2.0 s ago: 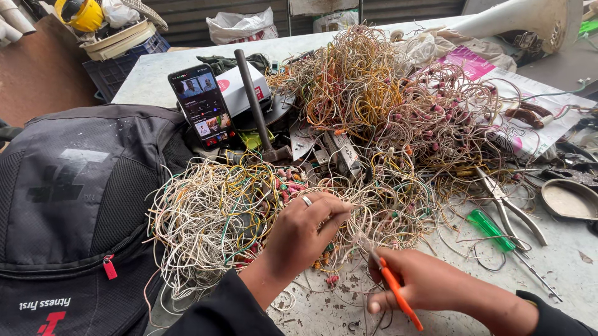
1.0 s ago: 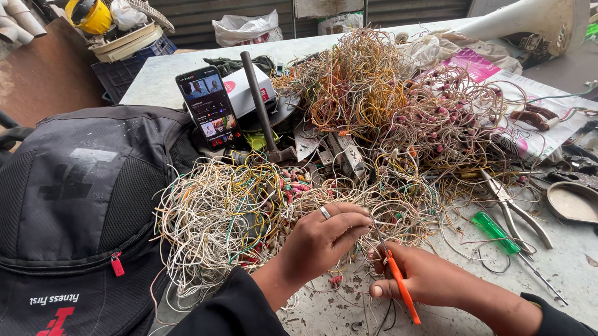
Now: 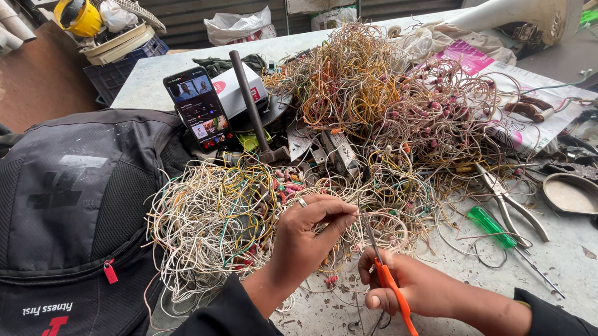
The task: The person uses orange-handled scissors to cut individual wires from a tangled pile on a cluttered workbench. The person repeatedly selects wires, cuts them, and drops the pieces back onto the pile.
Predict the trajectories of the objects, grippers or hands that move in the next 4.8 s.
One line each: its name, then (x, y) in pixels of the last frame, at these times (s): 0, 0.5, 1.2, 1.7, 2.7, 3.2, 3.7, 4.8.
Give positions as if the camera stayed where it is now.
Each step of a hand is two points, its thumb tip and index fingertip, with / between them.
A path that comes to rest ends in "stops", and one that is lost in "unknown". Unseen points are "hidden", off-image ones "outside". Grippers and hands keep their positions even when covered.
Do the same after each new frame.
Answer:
orange-handled scissors: (384, 272) (380, 271) (409, 255) (402, 275) (414, 253) (412, 260) (462, 226) (380, 272)
small bunch of thin pale wires: (363, 238) (363, 233) (381, 239) (377, 244) (385, 248) (382, 245) (350, 229) (365, 225)
left hand: (350, 218)/(351, 210) (347, 215)/(344, 209) (367, 238)/(371, 226) (366, 228)/(373, 220) (373, 246)/(376, 234) (367, 244)/(368, 235) (333, 202)/(333, 194) (349, 220)/(345, 207)
right hand: (365, 303)/(368, 281) (361, 292)/(365, 286) (386, 241)/(392, 225) (384, 265)/(385, 251) (385, 253)/(390, 246) (381, 259)/(382, 244) (417, 224)/(425, 199) (358, 305)/(362, 270)

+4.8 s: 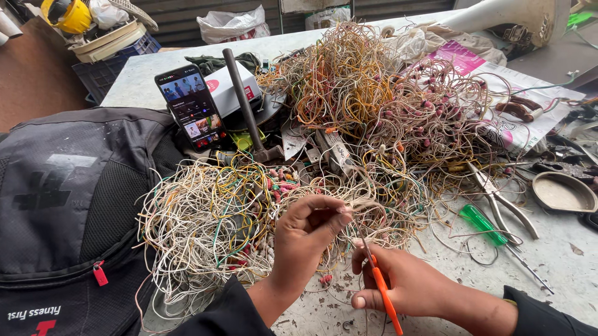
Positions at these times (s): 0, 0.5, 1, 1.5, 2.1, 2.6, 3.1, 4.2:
orange-handled scissors: (376, 271) (380, 268) (381, 264) (382, 267) (387, 250) (394, 244) (382, 261) (382, 254)
small bunch of thin pale wires: (361, 224) (366, 236) (368, 236) (371, 239) (370, 259) (377, 276) (361, 232) (363, 228)
left hand: (344, 220)/(340, 207) (358, 233)/(356, 222) (360, 232)/(359, 221) (360, 233)/(364, 222) (357, 225)/(356, 217) (328, 232)/(331, 211) (341, 223)/(344, 216) (343, 225)/(348, 217)
right hand: (354, 304)/(357, 270) (355, 295)/(361, 268) (357, 288)/(363, 274) (362, 289)/(356, 269) (363, 269)/(363, 264) (366, 258)/(363, 242) (357, 290)/(377, 251) (359, 276)/(388, 243)

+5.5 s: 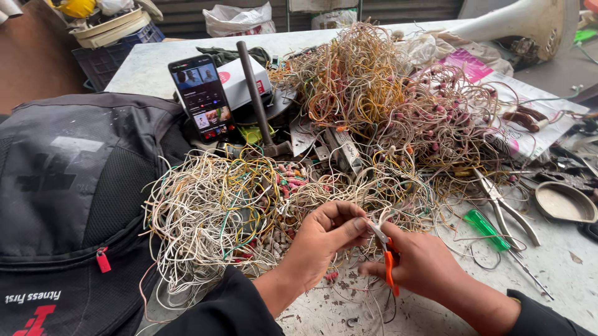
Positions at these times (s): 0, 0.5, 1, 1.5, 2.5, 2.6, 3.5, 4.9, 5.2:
orange-handled scissors: (387, 254) (388, 254) (418, 239) (422, 239) (416, 239) (414, 241) (383, 275) (382, 265) (383, 271)
small bunch of thin pale wires: (371, 233) (371, 240) (372, 244) (380, 245) (373, 244) (369, 242) (359, 223) (368, 232) (371, 234)
left hand: (359, 220)/(361, 216) (356, 221)/(349, 208) (360, 224)/(354, 203) (369, 237)/(356, 200) (366, 237)/(364, 227) (363, 232)/(359, 221) (349, 210)/(352, 200) (362, 231)/(363, 208) (362, 232)/(365, 211)
right hand: (363, 274)/(389, 242) (378, 279)/(378, 278) (376, 251)/(385, 224) (387, 245)/(391, 237) (385, 260)/(373, 224) (391, 260)/(369, 218) (393, 299)/(365, 307) (356, 291)/(384, 258) (362, 300)/(367, 274)

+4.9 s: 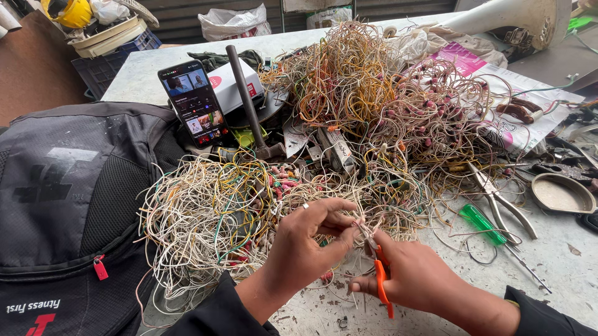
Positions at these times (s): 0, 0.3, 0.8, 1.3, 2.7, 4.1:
small bunch of thin pale wires: (363, 231) (365, 233) (362, 231) (373, 236) (373, 240) (381, 245)
left hand: (354, 231)/(354, 207) (355, 231)/(357, 210) (351, 229)/(348, 211) (360, 233)/(357, 223) (359, 231)/(350, 228) (362, 237)/(365, 230)
right hand: (353, 291)/(381, 256) (357, 300)/(364, 273) (350, 288)/(357, 268) (352, 285)/(372, 243) (357, 283)/(378, 250) (358, 303)/(370, 256)

